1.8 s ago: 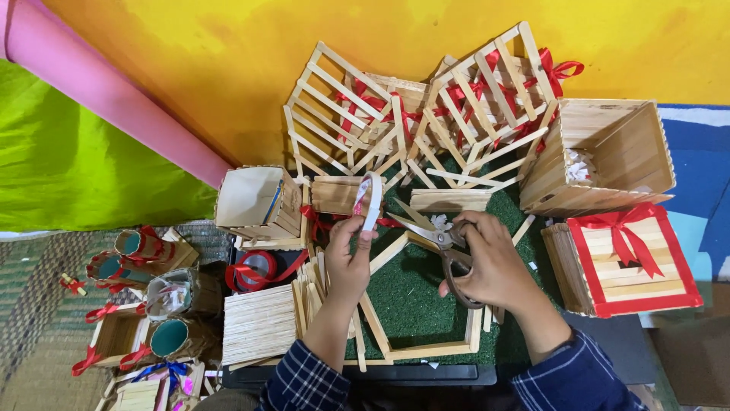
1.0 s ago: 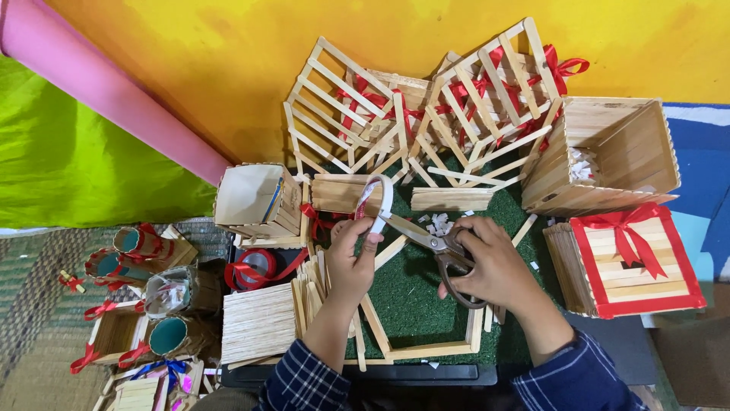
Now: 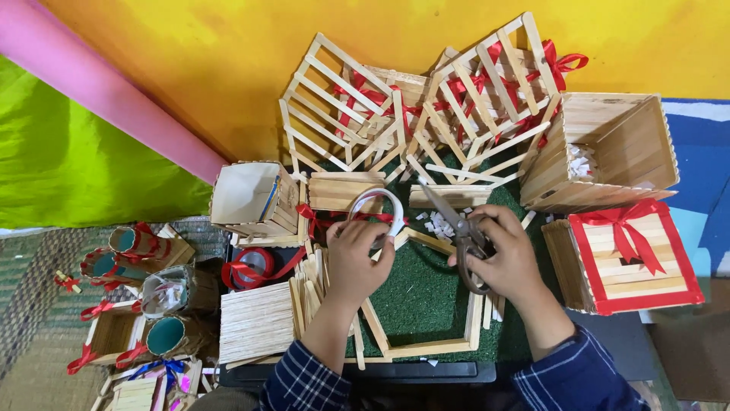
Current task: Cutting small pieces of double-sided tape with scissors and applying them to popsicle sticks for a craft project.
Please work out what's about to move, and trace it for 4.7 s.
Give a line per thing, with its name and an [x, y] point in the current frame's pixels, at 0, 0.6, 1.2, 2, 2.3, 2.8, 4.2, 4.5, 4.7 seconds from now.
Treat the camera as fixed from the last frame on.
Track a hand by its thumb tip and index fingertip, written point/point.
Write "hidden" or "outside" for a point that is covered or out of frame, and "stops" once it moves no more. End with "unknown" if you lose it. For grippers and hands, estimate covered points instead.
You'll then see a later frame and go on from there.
metal scissors with brown handles: [462, 231] [460, 234] [458, 232] [462, 241] [468, 237] [464, 239] [442, 243] stops
wooden popsicle stick: hidden hidden [313, 277] [420, 237] [410, 232] [410, 243] [342, 222] stops
left hand: [391, 238]/[391, 232] [322, 261]/[315, 248] [311, 260]/[312, 249] [390, 219]/[383, 214] [372, 218]/[366, 212] [434, 249]/[437, 238] [364, 219]/[364, 218] [371, 220]/[367, 218] [377, 224]/[366, 219]
right hand: [454, 250]/[473, 236] [451, 256]/[465, 230] [448, 259]/[464, 228] [449, 247]/[464, 243] [450, 247]/[454, 240] [452, 248]/[461, 247] stops

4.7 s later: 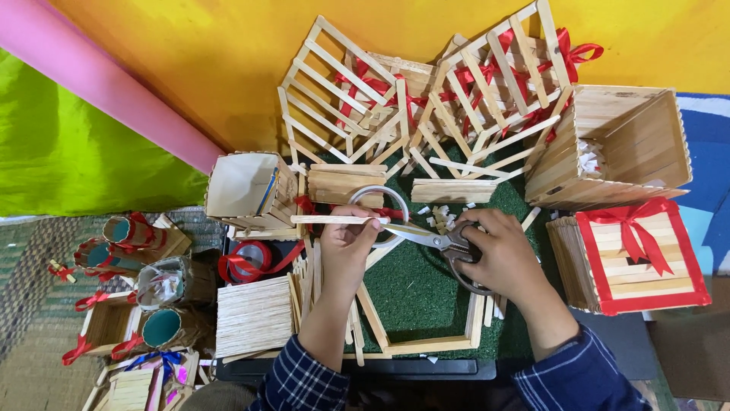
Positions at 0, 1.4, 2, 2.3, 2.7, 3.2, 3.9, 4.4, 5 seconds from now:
white double-sided tape roll: [379, 215] [377, 217] [362, 206] [367, 218] [370, 212] [375, 212] [376, 212] [374, 212] [368, 221]
metal scissors with brown handles: [443, 242] [460, 233] [446, 242] [446, 242] [453, 241] [449, 241] [439, 247] [441, 248] [455, 234]
wooden popsicle stick: [339, 219] [377, 208] [355, 188] [353, 191] [355, 194] [360, 194] [362, 193] [362, 194] [366, 213]
left hand: [375, 222]/[365, 217] [383, 231]/[396, 225] [372, 222]/[380, 229] [365, 233]/[376, 215] [374, 229]/[390, 217] [378, 230]/[395, 222] [377, 232]/[388, 238] [377, 230]/[384, 244] [385, 225]/[384, 217]
right hand: [453, 261]/[461, 239] [472, 246]/[480, 240] [454, 259]/[463, 243] [452, 261]/[461, 245] [441, 281]/[462, 254] [434, 294]/[459, 247] [435, 293]/[457, 250] [448, 277]/[460, 252] [455, 253]/[468, 239]

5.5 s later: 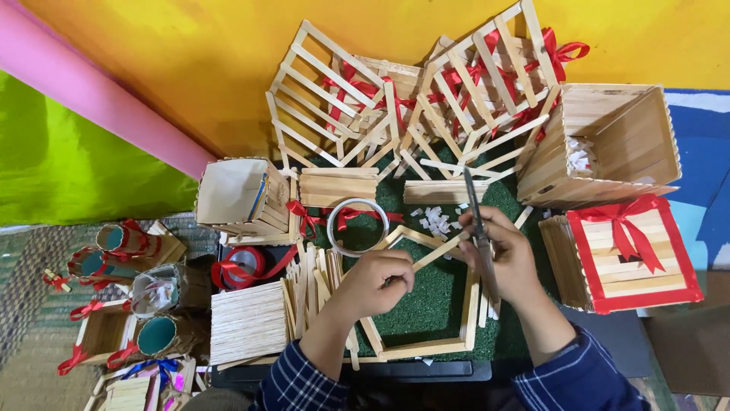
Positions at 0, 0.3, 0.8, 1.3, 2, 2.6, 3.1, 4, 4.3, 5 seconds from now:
metal scissors with brown handles: [480, 237] [499, 231] [466, 242] [442, 244] [438, 247] [436, 249] [437, 250] [508, 224] [530, 223] [520, 222]
wooden popsicle stick: [433, 255] [427, 246] [400, 254] [332, 229] [330, 231] [329, 233] [328, 229] [346, 214] [486, 283] [488, 302]
left hand: [400, 278]/[409, 295] [401, 269]/[418, 242] [416, 257]/[430, 244] [350, 219]/[359, 218] [349, 223]/[358, 223] [374, 234]/[364, 230] [374, 235]/[361, 230] [385, 228]/[369, 219] [493, 312]/[482, 290] [334, 261]/[357, 238]
right hand: [457, 243]/[460, 238] [471, 239]/[472, 239] [445, 257]/[447, 255] [455, 260]/[464, 248] [454, 267]/[459, 246] [452, 270]/[457, 250] [456, 268]/[458, 247] [497, 215]/[506, 218] [510, 210]/[518, 211] [502, 211]/[509, 212]

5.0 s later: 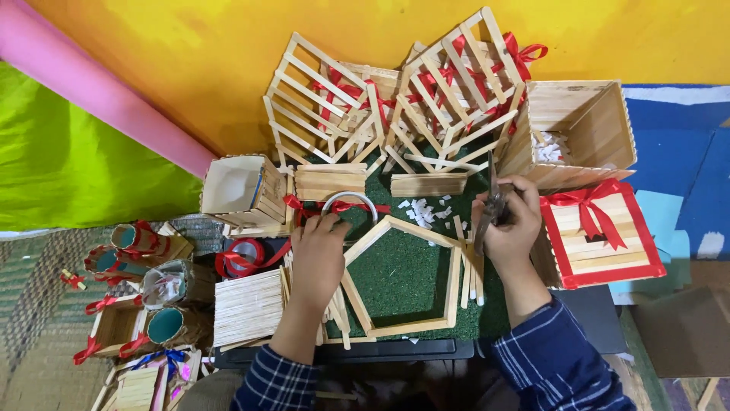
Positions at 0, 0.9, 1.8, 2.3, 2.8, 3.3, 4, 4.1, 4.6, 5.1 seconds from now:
white double-sided tape roll: [349, 218] [354, 181] [366, 211] [364, 203] [348, 187] [352, 188] [343, 190] stops
metal scissors with brown handles: [493, 205] [459, 208] [448, 207] [442, 208] [433, 215] [424, 222] [414, 235] [417, 231] [439, 215] [423, 225]
left hand: [327, 249]/[348, 228] [339, 213]/[345, 207] [350, 230]/[355, 220] [361, 223]/[353, 228] [339, 213]/[338, 213] [347, 215]/[342, 213] [346, 208]/[343, 207] [340, 207]/[343, 207] [339, 209]/[341, 210] [345, 210]/[345, 209]
right hand: [476, 196]/[482, 197] [449, 214]/[457, 207] [426, 239]/[447, 213] [423, 242]/[449, 219] [418, 266]/[442, 222] [415, 270]/[434, 226] [410, 286]/[427, 239] [409, 277]/[430, 235] [420, 262]/[444, 218] [417, 274]/[434, 234]

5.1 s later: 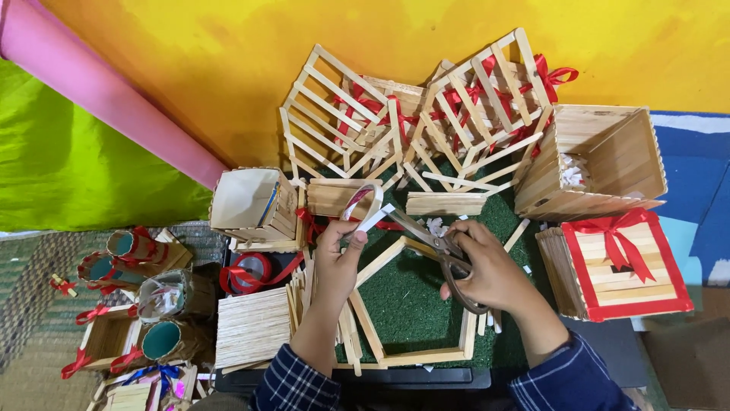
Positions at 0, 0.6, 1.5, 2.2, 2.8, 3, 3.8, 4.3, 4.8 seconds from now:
white double-sided tape roll: [362, 210] [363, 212] [364, 227] stops
metal scissors with brown handles: [440, 247] [439, 247] [470, 224] [487, 221] [484, 219] [483, 218] [482, 221] [454, 242] [476, 241]
wooden popsicle stick: hidden hidden hidden hidden [324, 279] [322, 277] [321, 265] [416, 239] [414, 233]
left hand: [363, 230]/[361, 227] [366, 232]/[364, 227] [380, 245]/[380, 237] [338, 254]/[340, 245] [325, 285]/[322, 288] [322, 280]/[320, 279] [330, 254]/[339, 246] [417, 249]/[436, 246] [410, 241]/[367, 214]
right hand: [434, 298]/[452, 256] [438, 283]/[455, 259] [455, 244]/[473, 234] [463, 239]/[479, 225] [464, 240]/[475, 221] [463, 240]/[474, 221] [460, 240]/[473, 227] [445, 252]/[460, 249] [458, 239]/[462, 240]

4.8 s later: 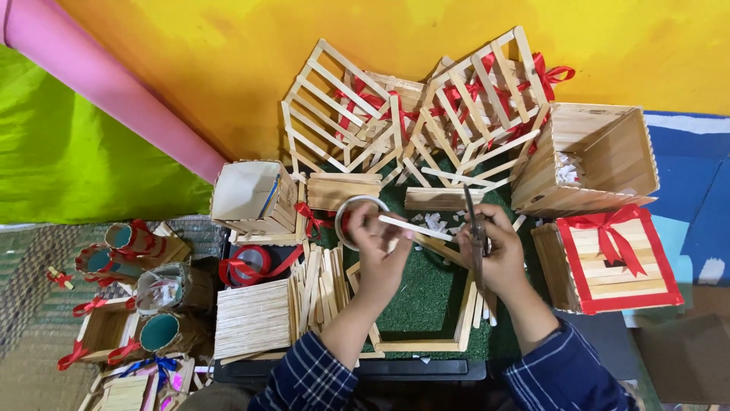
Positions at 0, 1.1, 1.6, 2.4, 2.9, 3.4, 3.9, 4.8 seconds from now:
metal scissors with brown handles: [476, 237] [436, 242] [436, 244] [438, 245] [437, 246] [436, 248] [434, 248] [461, 233]
wooden popsicle stick: [415, 228] [343, 223] [343, 224] [344, 224] [344, 224] [343, 225] [343, 221] [369, 229]
left hand: [411, 237]/[369, 210] [368, 215]/[376, 213] [377, 221]/[378, 217] [379, 223]/[380, 218] [378, 224]/[378, 222] [385, 232]/[380, 224] [382, 229]/[366, 216] [379, 227]/[391, 216]
right hand: [458, 236]/[462, 236] [452, 259]/[462, 240] [452, 262]/[460, 242] [452, 265]/[458, 244] [452, 265]/[458, 245] [450, 266]/[458, 246] [450, 267]/[457, 247] [472, 247]/[475, 239]

